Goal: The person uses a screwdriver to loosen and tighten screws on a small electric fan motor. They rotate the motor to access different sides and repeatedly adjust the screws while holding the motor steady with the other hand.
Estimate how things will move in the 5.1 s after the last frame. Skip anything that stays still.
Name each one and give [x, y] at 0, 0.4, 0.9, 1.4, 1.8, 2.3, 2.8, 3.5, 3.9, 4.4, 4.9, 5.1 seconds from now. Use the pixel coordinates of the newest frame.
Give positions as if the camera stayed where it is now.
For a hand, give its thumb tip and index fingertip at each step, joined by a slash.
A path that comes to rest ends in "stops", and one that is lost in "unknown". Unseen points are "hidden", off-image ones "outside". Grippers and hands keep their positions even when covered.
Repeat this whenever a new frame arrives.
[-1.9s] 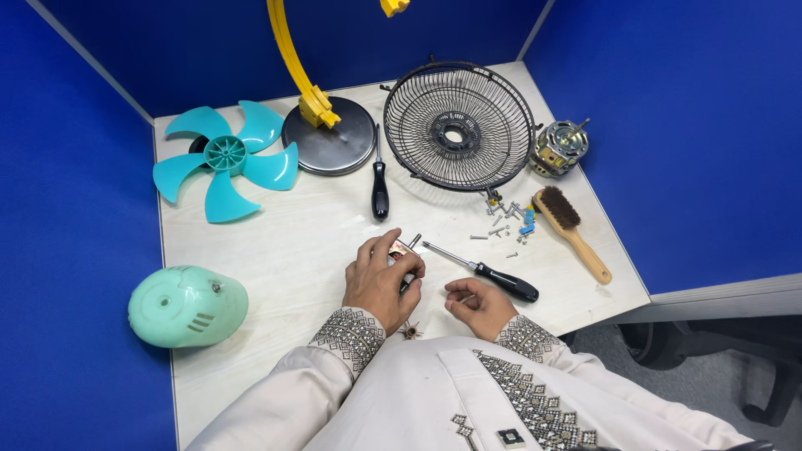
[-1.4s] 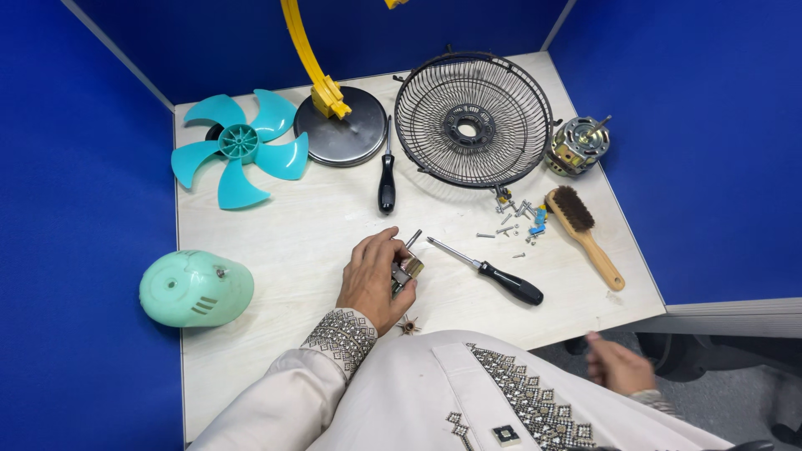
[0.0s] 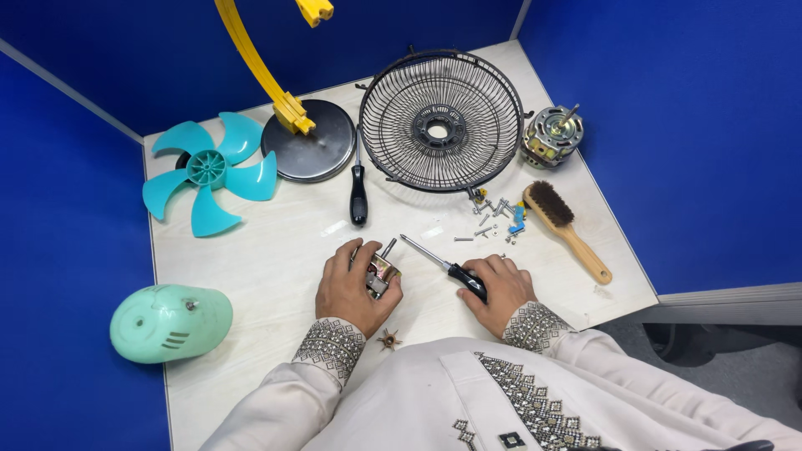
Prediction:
small square-frame motor with copper coil: [380, 273] [378, 271] [377, 268] [376, 269] [375, 267] [375, 264] [376, 262] [384, 251] [376, 242] [361, 236] [387, 247] [386, 244]
black-handled screwdriver: [454, 269] [453, 272] [454, 271] [452, 268] [450, 267] [450, 266] [451, 267] [467, 253] [456, 268] [454, 278] [479, 267] [477, 266]
left hand: [394, 279]/[375, 243] [392, 280]/[375, 243] [393, 278]/[374, 240] [391, 278]/[371, 241] [389, 275]/[371, 239] [390, 272]/[372, 236] [394, 270]/[374, 233] [405, 262]/[371, 223] [404, 248]/[363, 220] [364, 229]/[349, 201] [387, 242]/[391, 216] [385, 244]/[389, 216]
right hand: [463, 295]/[468, 271] [463, 291]/[469, 274] [465, 290]/[472, 273] [466, 288]/[474, 271] [466, 285]/[471, 270] [466, 283]/[470, 269] [467, 284]/[473, 268] [467, 277]/[479, 276] [457, 293]/[462, 285] [469, 299]/[465, 291] [484, 290]/[483, 288] [483, 288]/[482, 287]

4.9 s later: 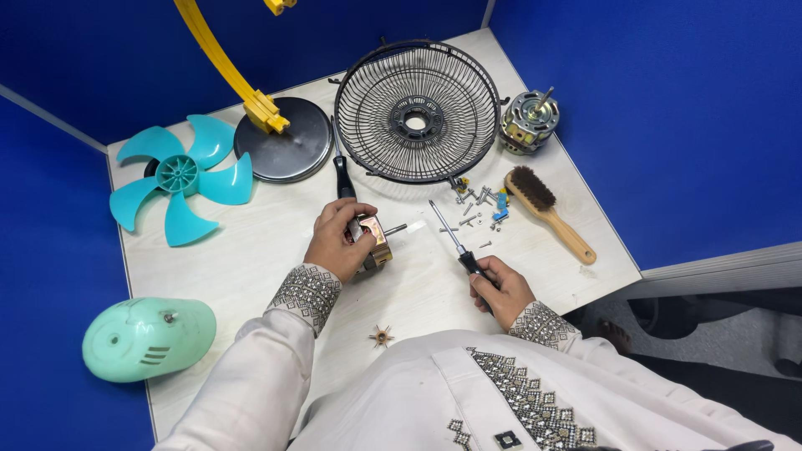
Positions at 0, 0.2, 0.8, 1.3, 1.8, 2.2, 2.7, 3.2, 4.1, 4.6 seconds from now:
left hand: [370, 237]/[373, 211] [369, 238]/[371, 210] [389, 246]/[358, 210] stops

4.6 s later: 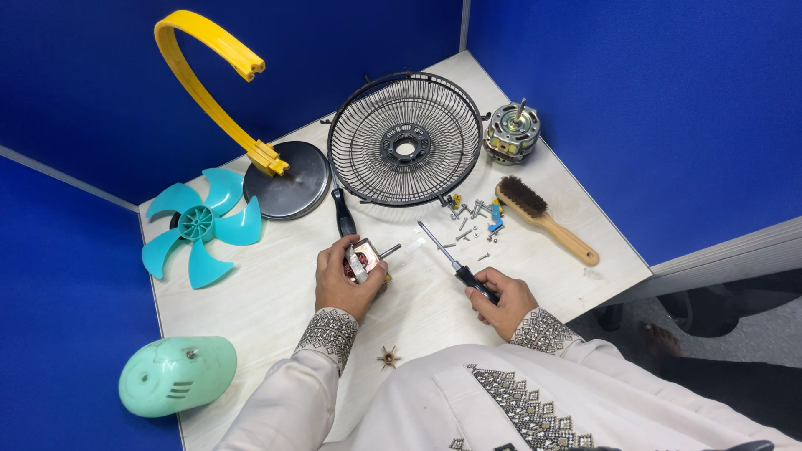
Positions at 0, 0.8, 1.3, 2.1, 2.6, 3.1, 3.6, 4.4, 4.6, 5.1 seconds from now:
small square-frame motor with copper coil: [363, 261] [363, 261] [363, 260] [364, 260] [384, 269] [423, 272] [416, 272] [422, 278] [423, 272] [417, 273]
black-handled screwdriver: [460, 271] [461, 270] [461, 270] [457, 273] [437, 289] [464, 258] [457, 275] [449, 276] [446, 272] [446, 279]
left hand: [384, 268]/[355, 238] [384, 268]/[355, 238] [384, 268]/[355, 238] [386, 268]/[357, 239] [377, 259]/[374, 241] [420, 260]/[429, 250] [405, 259]/[401, 246] [421, 287]/[416, 276] stops
right hand: [468, 292]/[471, 293] [468, 291]/[472, 293] [468, 291]/[473, 292] [465, 295]/[470, 293] [452, 311]/[448, 292] [462, 280]/[454, 261] [454, 297]/[446, 277] [448, 288]/[442, 278] [445, 291]/[442, 279] [445, 302]/[438, 279]

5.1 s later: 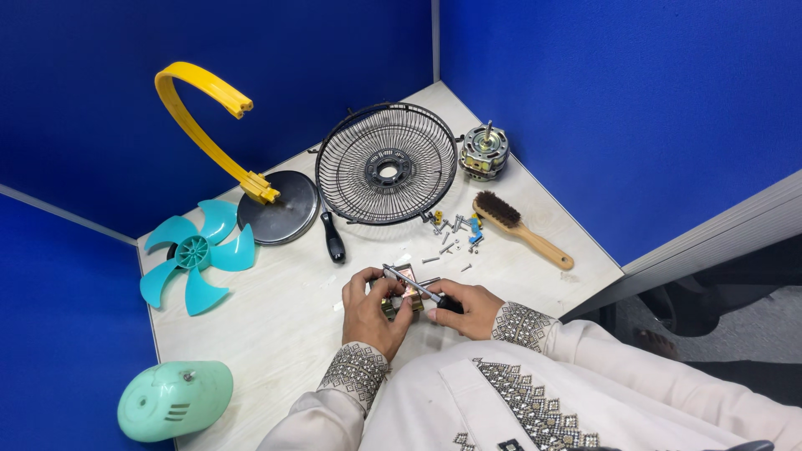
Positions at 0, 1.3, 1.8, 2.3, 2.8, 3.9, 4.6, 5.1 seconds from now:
black-handled screwdriver: [430, 294] [437, 294] [438, 293] [439, 294] [440, 294] [439, 292] [442, 292] [455, 297]
left hand: [407, 305]/[399, 293] [408, 306]/[394, 293] [407, 308]/[396, 292] [406, 309]/[395, 293] [406, 309]/[394, 293] [409, 306]/[394, 288] [407, 302]/[395, 286] [417, 299]/[395, 273]
right hand: [430, 317]/[423, 295] [438, 316]/[429, 294] [440, 315]/[432, 293] [441, 315]/[434, 295] [441, 316]/[434, 295] [440, 314]/[431, 295] [445, 309]/[435, 294] [462, 314]/[450, 298]

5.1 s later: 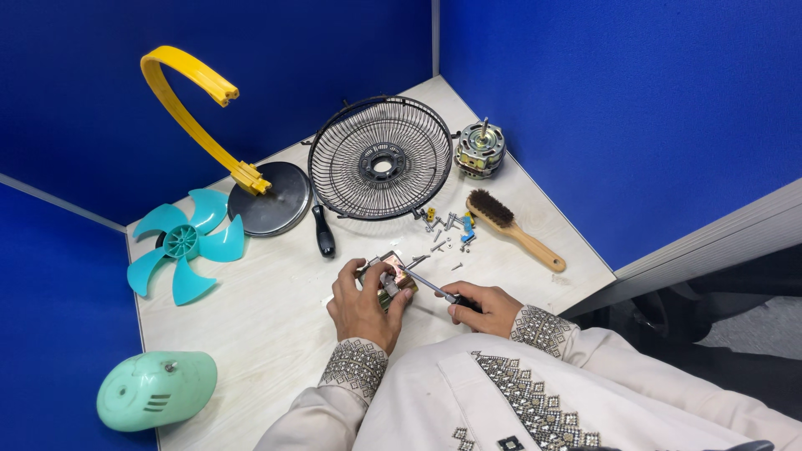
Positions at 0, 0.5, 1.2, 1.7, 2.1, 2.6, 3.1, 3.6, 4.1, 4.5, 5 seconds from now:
small square-frame motor with copper coil: [391, 278] [394, 277] [401, 263] [401, 272] [391, 269] [390, 272] stops
black-handled screwdriver: [445, 294] [455, 285] [453, 286] [463, 294] [454, 289] [452, 294] [448, 292] [448, 303] [448, 306] [447, 305] [454, 308]
left hand: [406, 295]/[385, 268] [391, 311]/[402, 288] [412, 287]/[414, 267] [409, 292]/[405, 277] [400, 287]/[382, 246] [394, 292]/[384, 245] [390, 293]/[385, 245] [388, 294]/[386, 245] [385, 295]/[387, 247] [387, 302]/[398, 289] [393, 301]/[393, 291]
right hand: [451, 311]/[439, 294] [459, 302]/[447, 287] [459, 303]/[451, 290] [472, 309]/[458, 291] [462, 301]/[448, 284] [458, 306]/[445, 289] [455, 308]/[442, 287] [451, 315]/[437, 301] [445, 305]/[442, 313] [449, 305]/[448, 311] [452, 309]/[445, 295]

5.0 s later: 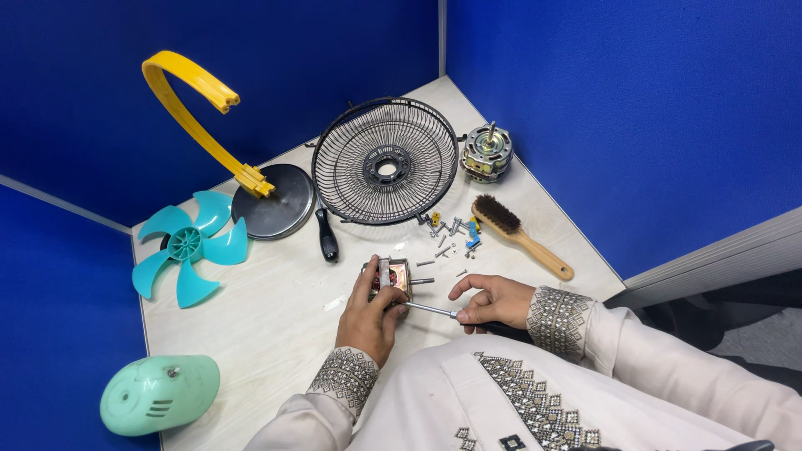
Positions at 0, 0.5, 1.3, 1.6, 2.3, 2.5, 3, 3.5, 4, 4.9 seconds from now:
black-handled screwdriver: [461, 316] [465, 310] stops
left hand: [399, 308]/[400, 297] [397, 306]/[399, 295] [378, 306]/[399, 265] [375, 303]/[393, 271] [379, 304]/[389, 260] [375, 306]/[391, 278] stops
right hand: [460, 317]/[452, 302] [493, 329]/[480, 310] [492, 303]/[497, 317] [495, 292]/[496, 299] [493, 294]/[495, 296] [488, 297]/[493, 302] [487, 326]/[487, 305] [480, 316]/[488, 324] [477, 319]/[485, 323] [475, 317]/[494, 312]

